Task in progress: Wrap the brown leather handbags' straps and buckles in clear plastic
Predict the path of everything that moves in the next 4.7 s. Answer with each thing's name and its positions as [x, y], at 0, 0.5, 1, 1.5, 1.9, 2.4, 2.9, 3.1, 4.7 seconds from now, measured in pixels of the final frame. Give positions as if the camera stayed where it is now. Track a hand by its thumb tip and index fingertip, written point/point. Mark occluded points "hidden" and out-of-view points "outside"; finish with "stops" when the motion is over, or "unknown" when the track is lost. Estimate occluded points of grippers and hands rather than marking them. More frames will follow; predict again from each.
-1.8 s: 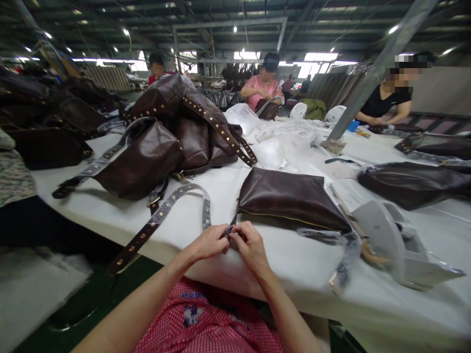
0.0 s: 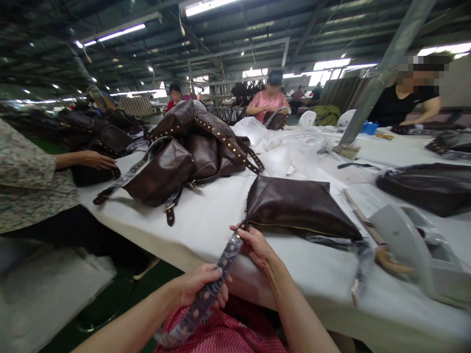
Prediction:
brown leather handbag with plastic-wrapped studded strap: [296, 206] [292, 206] [289, 206] [288, 205] [287, 205] [282, 205] [280, 205] [279, 205] [275, 196]
left hand: [223, 269]/[229, 281] [216, 259]/[217, 274] [220, 247]/[221, 265] [224, 239]/[224, 256] [233, 239]/[235, 251] [243, 239]/[243, 245] [239, 235]/[245, 242] [226, 248]/[231, 263] [242, 225]/[247, 231]
right hand: [237, 230]/[238, 227] [247, 211]/[245, 218] [247, 216]/[245, 220] [246, 221]/[243, 223] [247, 223]/[242, 227] [245, 223]/[240, 234] [244, 224]/[243, 235] [244, 224]/[246, 231] [249, 220]/[243, 230]

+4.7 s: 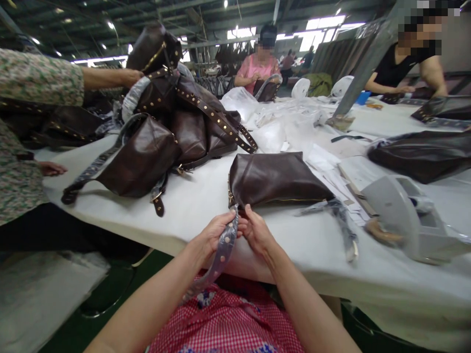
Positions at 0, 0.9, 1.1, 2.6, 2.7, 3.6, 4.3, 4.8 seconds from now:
brown leather handbag with plastic-wrapped studded strap: [274, 178] [265, 177] [265, 178] hidden [271, 177] [276, 180] [274, 179] [271, 177]
left hand: [238, 212]/[244, 218] [230, 260]/[234, 259] [231, 267]/[233, 273] unknown
right hand: [246, 207]/[240, 217] [234, 225]/[236, 234] [247, 232]/[227, 233] unknown

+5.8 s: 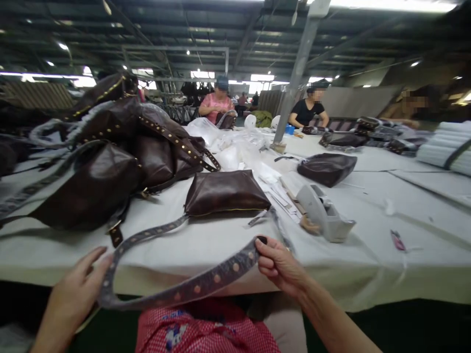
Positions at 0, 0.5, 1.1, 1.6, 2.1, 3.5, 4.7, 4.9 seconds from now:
right hand: [257, 243]/[262, 248] [229, 259]/[224, 241] [221, 252]/[220, 254] [228, 257]/[224, 251] [236, 266]/[227, 260] [246, 266]/[243, 262] [242, 266]/[238, 250] [244, 263]/[240, 255]

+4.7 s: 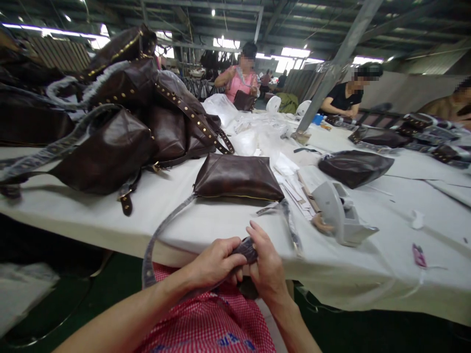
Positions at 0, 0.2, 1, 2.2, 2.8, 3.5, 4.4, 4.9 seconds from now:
left hand: [245, 262]/[247, 262] [249, 262]/[251, 262] [245, 254]/[248, 256] [244, 249]/[244, 255] [240, 250]/[238, 255] [240, 244]/[238, 251] [234, 231]/[237, 236] [234, 232]/[234, 236]
right hand: [246, 252]/[244, 236] [249, 249]/[245, 241] [248, 245]/[245, 237] [247, 242]/[238, 234] [245, 247]/[240, 234] [244, 240]/[237, 228] [240, 229]/[238, 222] [236, 227]/[241, 220]

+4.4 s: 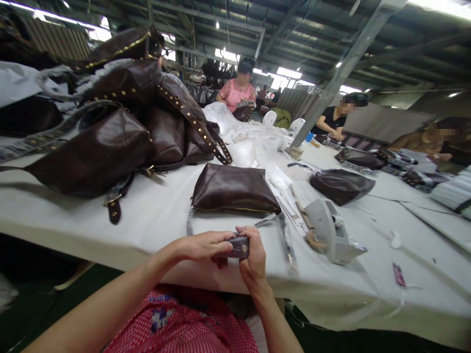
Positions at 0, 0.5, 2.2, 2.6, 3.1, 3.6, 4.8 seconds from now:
left hand: [236, 249]/[238, 254] [237, 251]/[236, 255] [244, 244]/[238, 247] [243, 243]/[238, 247] [240, 232]/[238, 234] [248, 234]/[244, 236] [246, 246]/[241, 247]
right hand: [240, 245]/[239, 237] [238, 244]/[242, 236] [279, 217]/[286, 227] [270, 219]/[279, 222] [271, 225]/[278, 232] [261, 229]/[265, 235] [272, 227]/[268, 236]

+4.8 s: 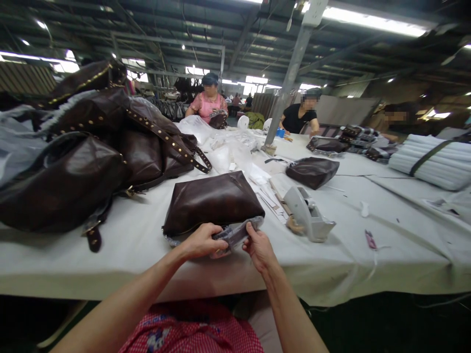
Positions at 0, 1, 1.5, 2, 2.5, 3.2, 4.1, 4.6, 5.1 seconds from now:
brown leather handbag with plastic-wrapped studded strap: [211, 202] [214, 208] [215, 207] [216, 207] [210, 210] [203, 203] [207, 201] [209, 198] [212, 192]
narrow tan paper strip: hidden hidden hidden hidden hidden hidden [269, 196] [272, 236] [276, 242]
left hand: [225, 245]/[223, 247] [222, 252]/[224, 252] [224, 245]/[217, 252] [223, 238]/[220, 248] [230, 247]/[225, 252] [235, 223]/[226, 232] [229, 225]/[223, 234] [232, 219]/[226, 228] [233, 212]/[229, 219]
right hand: [247, 221]/[247, 231] [235, 247]/[237, 246] [234, 243]/[235, 247] [233, 242]/[233, 245] [232, 239]/[233, 243] [288, 228]/[284, 233] [276, 200]/[275, 201] [279, 238]/[280, 238] [273, 243]/[273, 248]

